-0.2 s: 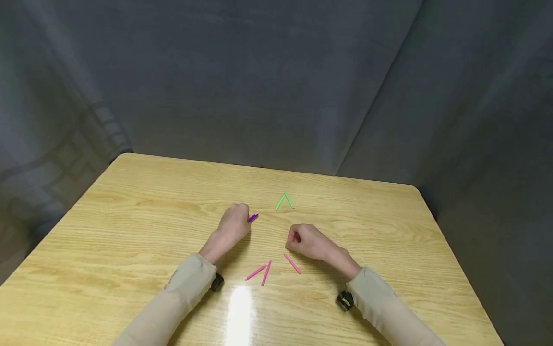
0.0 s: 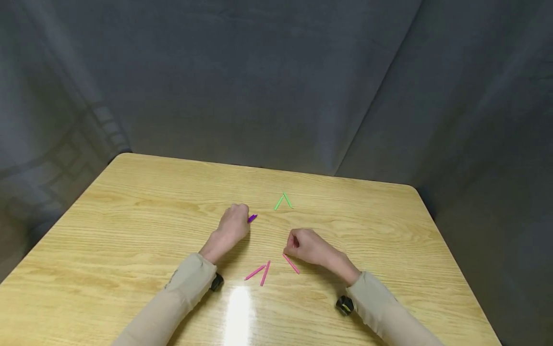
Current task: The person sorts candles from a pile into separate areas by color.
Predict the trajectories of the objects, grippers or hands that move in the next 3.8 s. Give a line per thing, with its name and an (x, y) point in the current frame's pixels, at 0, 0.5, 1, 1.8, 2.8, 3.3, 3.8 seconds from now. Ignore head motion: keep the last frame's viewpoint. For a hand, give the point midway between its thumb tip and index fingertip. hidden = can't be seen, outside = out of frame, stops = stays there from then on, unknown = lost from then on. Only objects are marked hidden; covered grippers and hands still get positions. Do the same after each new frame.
pink candle: (291, 263) (291, 263) (289, 260) (290, 257) (289, 256) (292, 249) (299, 236)
left hand: (248, 225) (246, 226) (247, 225) (244, 225) (262, 234) (257, 245) (254, 256)
right hand: (290, 253) (295, 263) (296, 266) (300, 266) (300, 263) (302, 255) (309, 244)

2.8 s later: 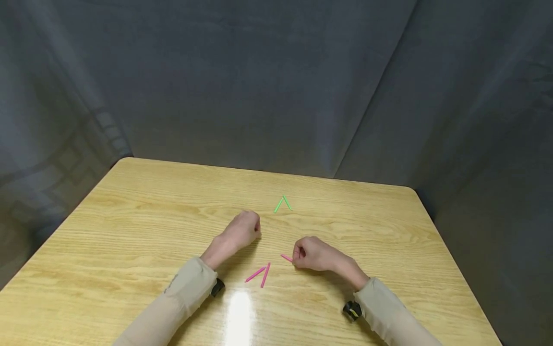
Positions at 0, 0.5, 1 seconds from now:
pink candle: (288, 258) (291, 251) (298, 238)
left hand: (261, 236) (256, 246) (253, 257)
right hand: (298, 265) (301, 257) (308, 246)

